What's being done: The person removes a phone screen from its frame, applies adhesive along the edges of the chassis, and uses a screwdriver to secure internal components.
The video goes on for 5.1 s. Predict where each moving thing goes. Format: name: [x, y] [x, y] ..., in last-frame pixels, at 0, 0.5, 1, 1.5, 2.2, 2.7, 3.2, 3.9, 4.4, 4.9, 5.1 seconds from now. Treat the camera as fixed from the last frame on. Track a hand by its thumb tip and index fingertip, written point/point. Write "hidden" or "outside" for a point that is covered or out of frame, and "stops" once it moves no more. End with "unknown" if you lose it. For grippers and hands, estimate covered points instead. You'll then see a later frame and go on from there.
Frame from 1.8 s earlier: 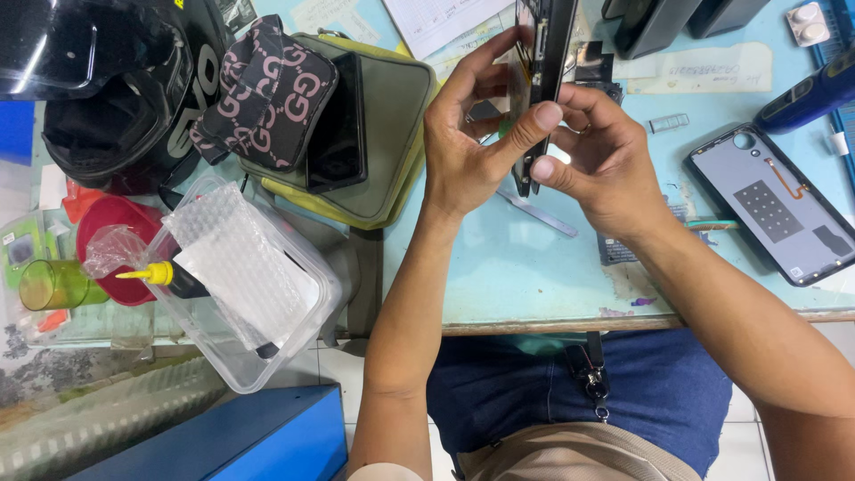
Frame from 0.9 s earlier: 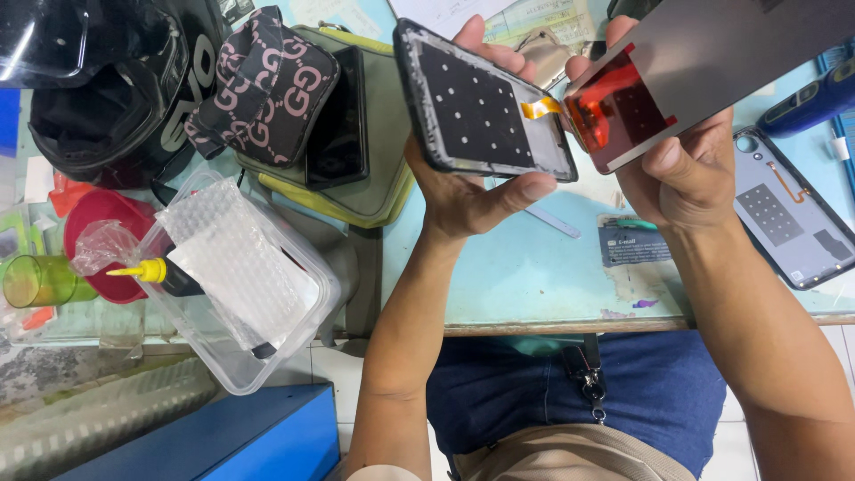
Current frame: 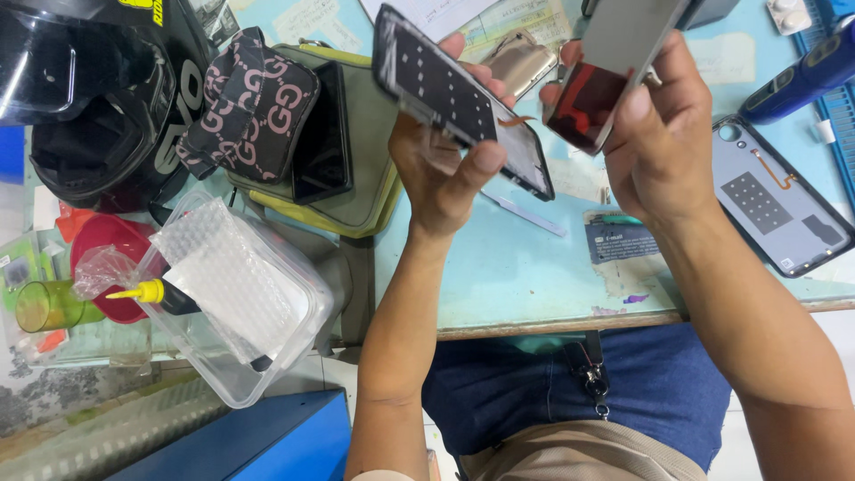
black phone chassis: [461, 103] [496, 108] [500, 93] [503, 83] [503, 80] [508, 86] [506, 73] [518, 65] [466, 74] [525, 86] [544, 101]
phone screen panel: [617, 56] [576, 76] [555, 78] [538, 69] [514, 64] [518, 68] [511, 52] hidden hidden hidden hidden
white and yellow phone battery: hidden hidden hidden hidden hidden hidden hidden [529, 86] [483, 103] [524, 119] [537, 133]
left hand: [492, 151]/[454, 51] [495, 96]/[495, 64] [497, 85]/[475, 28] [478, 70]/[491, 46] [516, 91]/[505, 50] [526, 104]/[509, 57] [518, 90]/[500, 43] [463, 78]/[462, 60] [397, 77]/[522, 64] [467, 81]/[557, 73] [483, 90]/[577, 88]
right hand: [638, 99]/[614, 46] [627, 64]/[563, 76] [550, 122]/[562, 68] [532, 132]/[551, 77] [509, 167]/[531, 83] [508, 173]/[533, 84] [504, 174]/[526, 78] [527, 149]/[539, 90] [526, 149]/[533, 122] [579, 93]/[591, 77] [595, 78]/[593, 75]

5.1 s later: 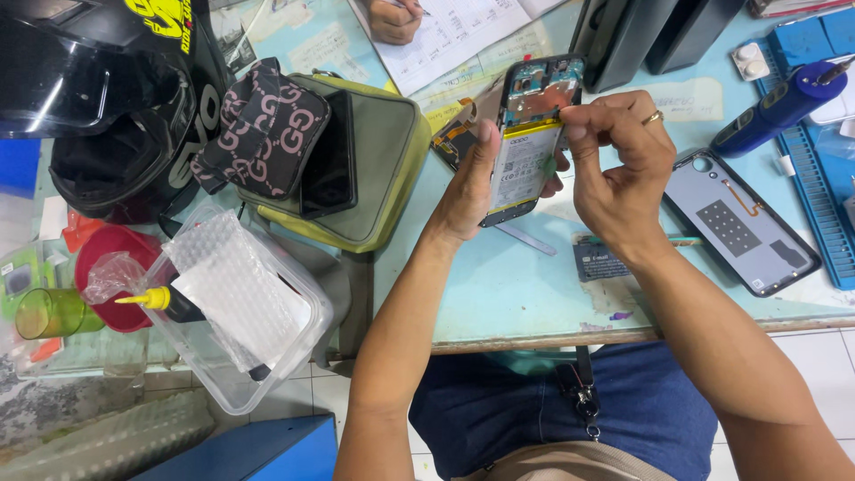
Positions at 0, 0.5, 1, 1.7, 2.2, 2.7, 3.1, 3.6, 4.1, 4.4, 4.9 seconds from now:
black phone chassis: [529, 139] [532, 147] [533, 146] [520, 134] [506, 134] [511, 128] [513, 128] [477, 108] [447, 113] [496, 99] [531, 99]
white and yellow phone battery: [524, 166] [527, 173] [527, 171] [519, 160] [510, 160] [514, 154] [516, 153] [537, 142] [510, 200] [515, 203] [526, 208]
left hand: [478, 128]/[557, 130] [492, 128]/[561, 140] [488, 126]/[563, 140] [472, 122]/[537, 121] [466, 120]/[536, 129] [469, 112]/[533, 115] [470, 113]/[538, 118] [449, 101]/[496, 100] [388, 104]/[478, 93] [444, 86]/[509, 67] [496, 138]/[510, 126]
right hand: [572, 122]/[570, 120] [573, 124]/[572, 120] [574, 120]/[573, 126] [537, 153]/[562, 139] [543, 150]/[550, 144] [550, 151]/[541, 118] [552, 146]/[548, 118] [544, 151]/[576, 122] [522, 194]/[524, 177] [555, 161]/[560, 143] [542, 147]/[539, 142]

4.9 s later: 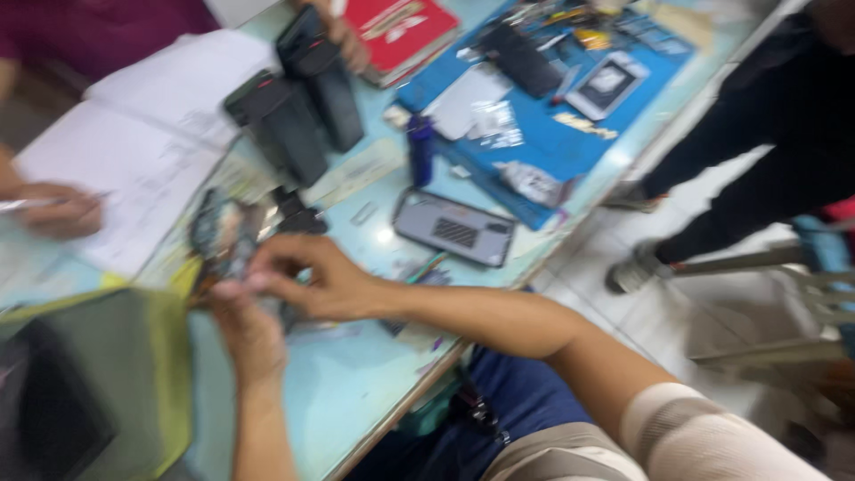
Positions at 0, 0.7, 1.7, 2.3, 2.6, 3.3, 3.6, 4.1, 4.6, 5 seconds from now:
black phone chassis: [234, 247] [232, 257] [235, 265] [242, 260] [238, 255] [235, 269] [239, 270] [203, 271] [213, 277] [225, 274]
left hand: [228, 292]/[249, 266] [248, 292]/[230, 252] [230, 295]/[236, 246] [242, 297]/[242, 235] [239, 299]/[231, 238] [222, 299]/[236, 243] [208, 299]/[246, 247] [174, 314]/[231, 253] [160, 312]/[241, 256] [170, 305]/[245, 251]
right hand: [257, 283]/[258, 278] [263, 294]/[273, 291] [255, 302]/[256, 280] [265, 283]/[268, 278] [261, 283]/[266, 277] [261, 273]/[273, 267] [265, 252]/[277, 250] [257, 316]/[257, 284] [260, 287]/[273, 283] [261, 285]/[278, 277]

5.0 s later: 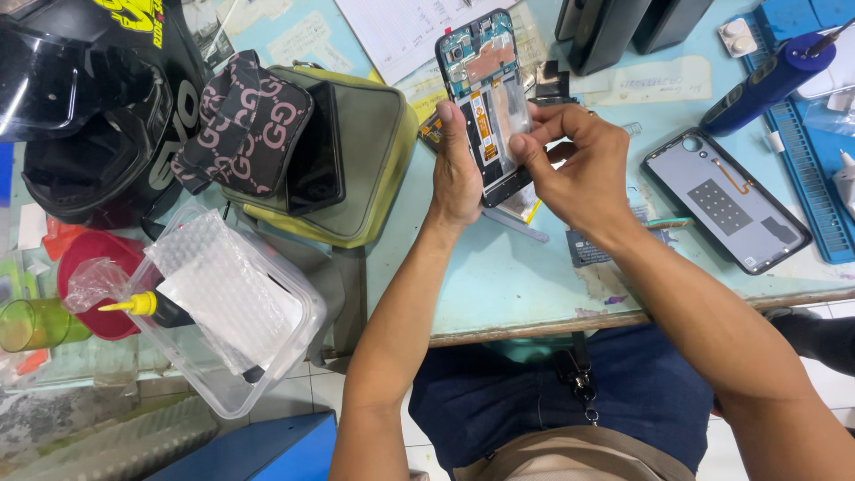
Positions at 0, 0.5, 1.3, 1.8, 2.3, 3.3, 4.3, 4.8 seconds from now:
black phone chassis: [490, 107] [528, 130] [530, 137] [498, 116] [459, 97] [493, 132] [479, 140] [471, 144]
phone screen panel: hidden hidden hidden hidden hidden [365, 92] [446, 101] [477, 196]
bubble wrap sleeve: [222, 286] [222, 286] [222, 286] [222, 286] [222, 286] [222, 286] [222, 286] [187, 246]
left hand: [438, 108]/[513, 95] [487, 109]/[543, 107] [494, 111]/[554, 110] [452, 98]/[516, 96] [413, 106]/[488, 77] [293, 119]/[386, 57] [479, 151]/[411, 79] [250, 233]/[117, 245]
right hand: [512, 138]/[530, 140] [536, 111]/[540, 108] [539, 117]/[545, 104] [528, 141]/[533, 146] [475, 191]/[516, 115] [504, 192]/[523, 121] [489, 171]/[492, 152] [514, 210]/[499, 207]

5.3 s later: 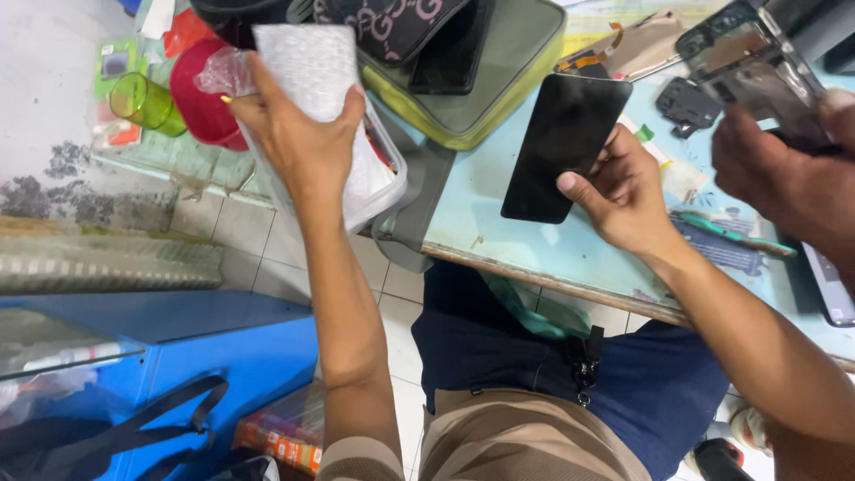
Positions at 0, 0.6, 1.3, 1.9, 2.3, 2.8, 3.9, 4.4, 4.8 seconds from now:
phone screen panel: [564, 147] [619, 98] [612, 126] [591, 137] [542, 149] [291, 113] [367, 138] stops
bubble wrap sleeve: [310, 80] [505, 209] [535, 185] [562, 151] [542, 142] [291, 110] [365, 138] stops
left hand: [363, 91]/[242, 51] [522, 233]/[494, 157] [560, 221]/[521, 129] [561, 208]/[509, 133] [564, 202]/[478, 137] [344, 140]/[252, 141] outside outside outside
right hand: [561, 181]/[571, 142] [608, 132]/[621, 96] [603, 145]/[608, 144] [621, 150]/[618, 143] [695, 181]/[665, 80] [650, 165]/[624, 93] [583, 172]/[590, 151] [584, 164]/[593, 143] [590, 160]/[597, 137]

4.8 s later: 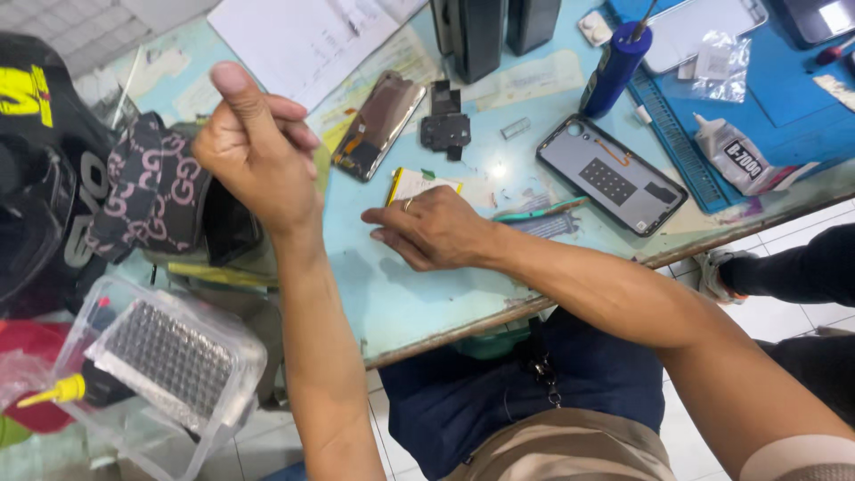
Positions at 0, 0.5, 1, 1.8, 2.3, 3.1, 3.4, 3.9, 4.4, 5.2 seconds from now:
black phone chassis: hidden hidden hidden [464, 168] [394, 143] [282, 191] [292, 189] [293, 190] [310, 192] [347, 192]
thin teal-handled tool: [540, 212] [540, 212] [520, 214] hidden hidden [516, 227] stops
left hand: [281, 87]/[274, 73] [334, 121]/[329, 109] [323, 115]/[321, 112] [456, 152]/[448, 112] [336, 133]/[300, 101] [184, 202]/[279, 147] [191, 223]/[281, 147] [189, 205]/[282, 149] [200, 185]/[292, 149] [262, 167]/[329, 150]
right hand: [379, 237]/[369, 219] [394, 215]/[352, 189] [535, 234]/[526, 224] [516, 228]/[452, 221] [468, 203]/[468, 169] [381, 220]/[375, 188] [379, 230]/[375, 203] [370, 247]/[369, 207] [378, 209]/[381, 222] [380, 271]/[348, 239]

